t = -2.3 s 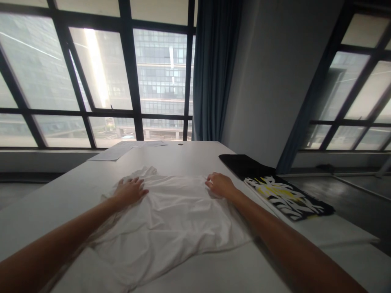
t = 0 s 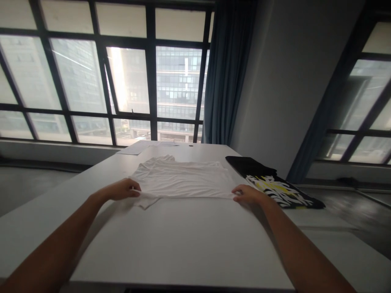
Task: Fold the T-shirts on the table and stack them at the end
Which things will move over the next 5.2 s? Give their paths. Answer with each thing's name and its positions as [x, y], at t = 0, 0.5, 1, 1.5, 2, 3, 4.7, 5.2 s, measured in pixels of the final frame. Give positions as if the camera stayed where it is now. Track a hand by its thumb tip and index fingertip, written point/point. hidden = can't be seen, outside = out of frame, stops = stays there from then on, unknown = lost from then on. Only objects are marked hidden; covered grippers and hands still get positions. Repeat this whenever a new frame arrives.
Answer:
white T-shirt: [182, 181] [183, 181] [184, 188] [186, 184] [184, 183] [189, 193] [188, 199] [192, 201]
left hand: [141, 196]/[139, 197] [127, 209]/[137, 201] [138, 183]/[136, 187] [140, 190]/[139, 181] unknown
right hand: [236, 199]/[233, 193] [238, 196]/[236, 196] [237, 190]/[235, 192] [242, 194]/[239, 186] [236, 185]/[241, 178] [239, 188]/[236, 188] [235, 192]/[243, 194] [230, 183]/[227, 179]

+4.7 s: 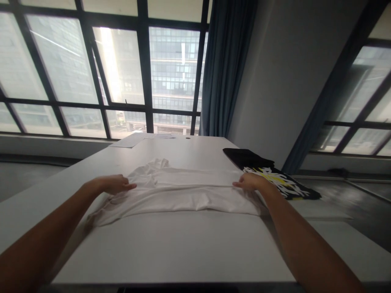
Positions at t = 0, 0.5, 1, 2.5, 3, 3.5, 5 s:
white T-shirt: [183, 191] [188, 193] [184, 187] [189, 188] [198, 180] [197, 180] [181, 171]
left hand: [136, 187]/[128, 189] [157, 163]/[154, 158] [144, 163]/[146, 152] [149, 196]/[152, 183] [167, 175]/[167, 168] unknown
right hand: [231, 183]/[240, 185] [226, 174]/[224, 171] [232, 180]/[231, 178] [239, 179]/[232, 177] [232, 182]/[231, 179] [219, 184]/[217, 184] [199, 205]/[194, 189]

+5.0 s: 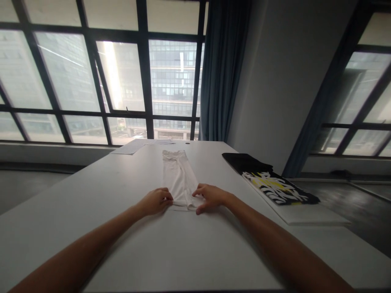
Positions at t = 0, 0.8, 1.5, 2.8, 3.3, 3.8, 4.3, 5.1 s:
white T-shirt: [180, 179] [177, 179] [178, 186] [181, 184] [180, 189] [183, 207] [180, 191] [178, 192]
left hand: [174, 201]/[172, 204] [173, 207]/[172, 205] [165, 190]/[168, 189] [175, 190]/[175, 184] [160, 225]/[168, 212] [162, 216]/[160, 219] [171, 205]/[173, 189] [163, 199]/[166, 201]
right hand: [197, 213]/[192, 196] [188, 210]/[190, 203] [190, 196]/[190, 198] [195, 202]/[190, 193] [210, 205]/[199, 201] [201, 205]/[198, 206] [195, 194]/[192, 187] unknown

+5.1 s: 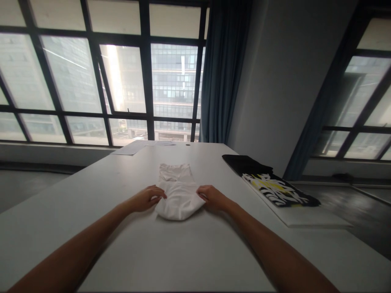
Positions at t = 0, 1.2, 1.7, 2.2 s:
white T-shirt: [178, 193] [182, 197] [226, 151] [271, 183]
left hand: [163, 200]/[165, 202] [173, 198]/[174, 189] [170, 196]/[171, 193] [172, 198]/[171, 195]

